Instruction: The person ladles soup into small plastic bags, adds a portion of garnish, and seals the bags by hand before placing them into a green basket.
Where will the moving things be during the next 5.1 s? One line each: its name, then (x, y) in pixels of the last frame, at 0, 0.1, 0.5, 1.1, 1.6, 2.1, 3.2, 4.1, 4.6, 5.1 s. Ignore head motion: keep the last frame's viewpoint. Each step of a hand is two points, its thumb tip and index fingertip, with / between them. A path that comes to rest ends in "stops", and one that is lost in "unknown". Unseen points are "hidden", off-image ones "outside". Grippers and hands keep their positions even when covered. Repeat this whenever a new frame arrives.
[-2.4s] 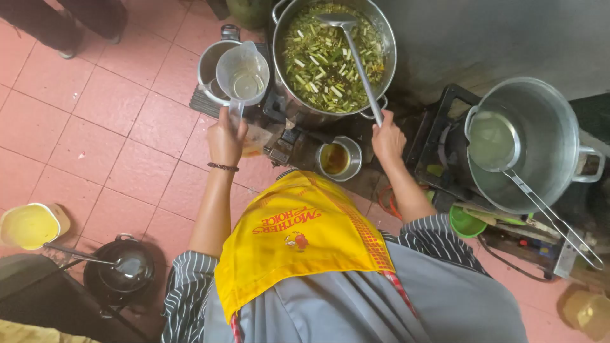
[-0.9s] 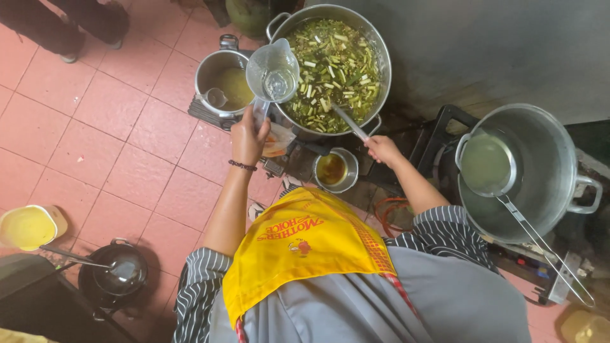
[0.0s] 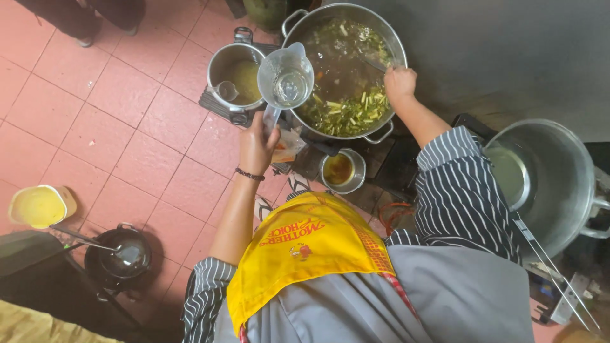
long metal spatula: (373, 63) (374, 68) (367, 91) (356, 131) (349, 109) (399, 99) (353, 110) (364, 114) (369, 114) (384, 62)
clear plastic measuring cup: (286, 79) (286, 80) (282, 76) (281, 75) (283, 77) (283, 80) (288, 81) (297, 81) (295, 82) (304, 83)
small plastic soup bag: (287, 146) (288, 145) (287, 141) (283, 145) (283, 149) (282, 152) (284, 154) (291, 153) (293, 155) (300, 150)
left hand: (279, 129)/(270, 119) (279, 130)/(270, 120) (277, 126)/(268, 116) (275, 126)/(265, 113) (277, 127)/(266, 121) (276, 130)/(266, 124) (278, 129)/(269, 124) (285, 129)/(275, 125) (285, 131)/(274, 127) (293, 129)/(284, 124)
right hand: (393, 70)/(395, 71) (386, 78)/(386, 73) (376, 99)/(378, 101) (372, 138)/(375, 148) (367, 156)/(362, 161) (416, 129)/(420, 126) (369, 166)/(368, 163) (367, 188)/(372, 187) (372, 183)/(374, 194) (395, 125)/(402, 116)

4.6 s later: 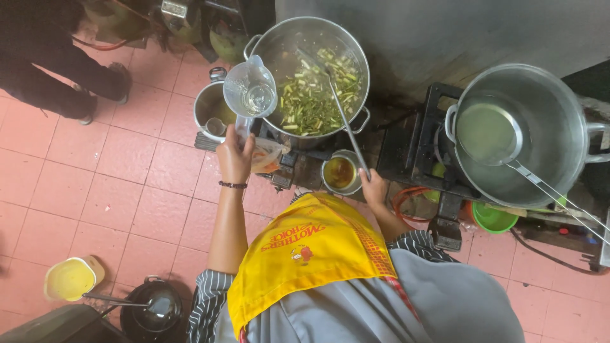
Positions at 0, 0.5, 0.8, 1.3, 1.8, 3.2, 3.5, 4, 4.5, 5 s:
long metal spatula: (339, 107) (339, 57) (340, 57) (335, 58) stops
clear plastic measuring cup: (250, 91) (260, 90) (263, 91) (277, 88) (300, 110) (297, 103) (295, 77) (299, 78) (310, 62) (314, 56)
small plastic soup bag: (268, 156) (274, 151) (276, 150) (295, 144) (277, 157) (240, 218) stops
left hand: (254, 137)/(243, 136) (262, 134)/(253, 131) (266, 133)/(256, 128) (285, 130)/(276, 124) (304, 145)/(299, 128) (230, 229)/(231, 226) stops
right hand: (361, 170)/(367, 180) (366, 110)/(370, 100) (364, 108)/(371, 93) (312, 120)/(313, 121) (307, 126)/(304, 130) (311, 96)/(311, 99) (316, 75)/(315, 77) (318, 78)/(316, 82) (328, 66)/(324, 68) (332, 59)/(335, 55)

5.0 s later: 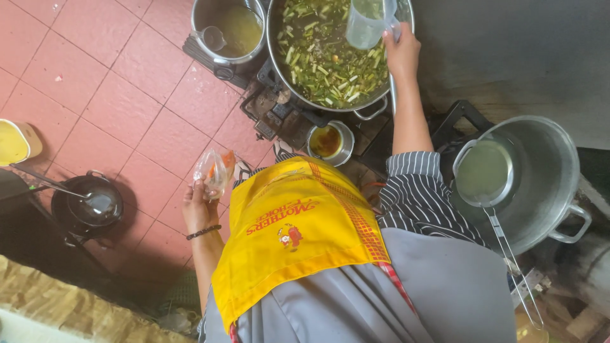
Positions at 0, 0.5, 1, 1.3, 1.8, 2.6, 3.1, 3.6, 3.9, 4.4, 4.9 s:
clear plastic measuring cup: (369, 21) (325, 68) (330, 71) (331, 22) (366, 24) (343, 15) (361, 36) (353, 34) (358, 31) (365, 32) (347, 39)
small plastic soup bag: (214, 171) (217, 172) (215, 172) (216, 168) (216, 166) (207, 176) (211, 172) (222, 159) (233, 132) (262, 87) (290, 43)
left hand: (197, 183)/(200, 179) (200, 182)/(204, 178) (199, 182)/(202, 179) (198, 179)/(199, 175) (200, 176)/(202, 172) (191, 187)/(193, 183) (195, 183)/(197, 180) (206, 168)/(207, 162) (214, 135)/(214, 133) (245, 90)/(250, 78) (282, 58)/(287, 28)
right hand: (387, 35)/(392, 31) (346, 73)/(349, 66) (347, 74)/(351, 70) (342, 34)/(344, 32) (379, 42)/(384, 27) (355, 28)/(355, 13) (369, 40)/(369, 37) (364, 55)/(368, 52) (367, 59)/(373, 54) (374, 65)/(383, 58) (376, 67)/(381, 56)

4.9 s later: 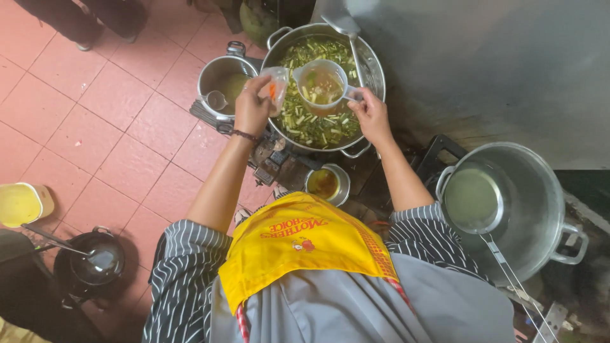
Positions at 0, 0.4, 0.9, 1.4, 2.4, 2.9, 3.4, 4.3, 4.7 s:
clear plastic measuring cup: (321, 85) (311, 88) (307, 93) (328, 82) (336, 130) (327, 132) (323, 139) stops
small plastic soup bag: (274, 91) (288, 89) (292, 96) (291, 100) (289, 122) (290, 127) stops
left hand: (268, 102)/(270, 79) (289, 102)/(294, 74) (294, 108)/(293, 77) (284, 114)/(285, 82) (280, 135)/(283, 104) (283, 137)/(286, 112) (288, 138)/(293, 113) (265, 124)/(268, 117) (268, 116)/(273, 113)
right hand: (349, 105)/(351, 96) (333, 95)/(334, 81) (309, 80)/(313, 73) (335, 87)/(341, 72) (333, 156)/(347, 150) (331, 156)/(352, 147) (335, 137)/(338, 135) (306, 120)/(304, 111) (314, 110)/(308, 108)

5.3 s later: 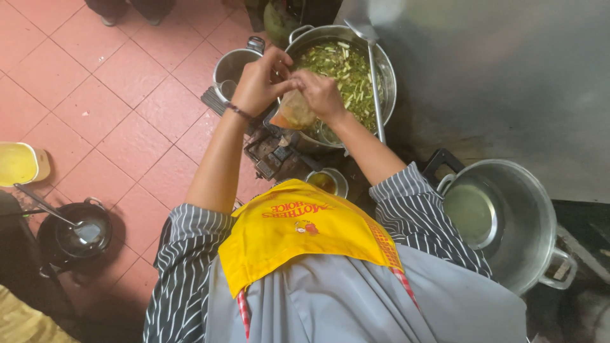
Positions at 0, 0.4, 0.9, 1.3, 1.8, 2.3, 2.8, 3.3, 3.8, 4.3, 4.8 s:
small plastic soup bag: (295, 110) (298, 85) (259, 106) (242, 95) (135, 71) outside outside outside outside outside outside
left hand: (296, 83)/(289, 62) (301, 58)/(304, 64) (283, 53)/(287, 62) (250, 67)/(246, 64) (114, 74)/(80, 76) outside outside outside outside outside outside
right hand: (293, 76)/(292, 77) (250, 29)/(269, 26) (272, 45)/(221, 7) (267, 60)/(280, 63) (152, 167)/(156, 161) outside outside outside outside outside outside

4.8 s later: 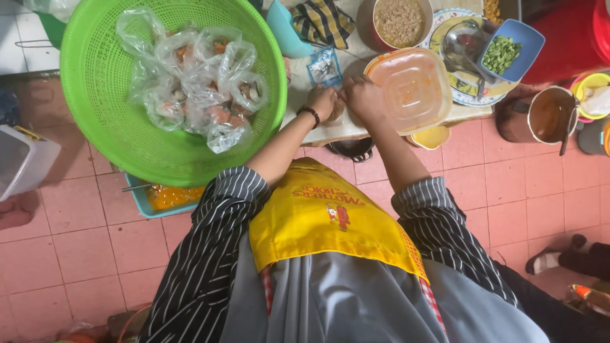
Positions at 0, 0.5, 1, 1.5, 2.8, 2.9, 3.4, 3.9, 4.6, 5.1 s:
small plastic soup bag: (335, 108) (326, 109) (327, 122) (290, 128) (207, 131) stops
bunch of clear plastic bags with carrot pieces: hidden hidden (217, 125) (182, 117) (115, 89) (105, 82) (339, 80) (324, 79) stops
left hand: (336, 95)/(335, 97) (313, 122)/(312, 107) (209, 134)/(207, 126) (164, 110)/(165, 108) (97, 72)/(94, 66) (105, 59)/(99, 49) (330, 58)/(329, 56) (313, 42)/(320, 15) (131, 117)/(123, 108) (198, 72)/(207, 68)
right hand: (342, 89)/(351, 89) (339, 96)/(334, 98) (344, 114)/(337, 118) (318, 109)/(313, 120) (210, 137)/(205, 119) (229, 130)/(229, 114) (333, 172)/(338, 163) (327, 148)/(330, 137) (209, 74)/(206, 63) (243, 89)/(232, 74)

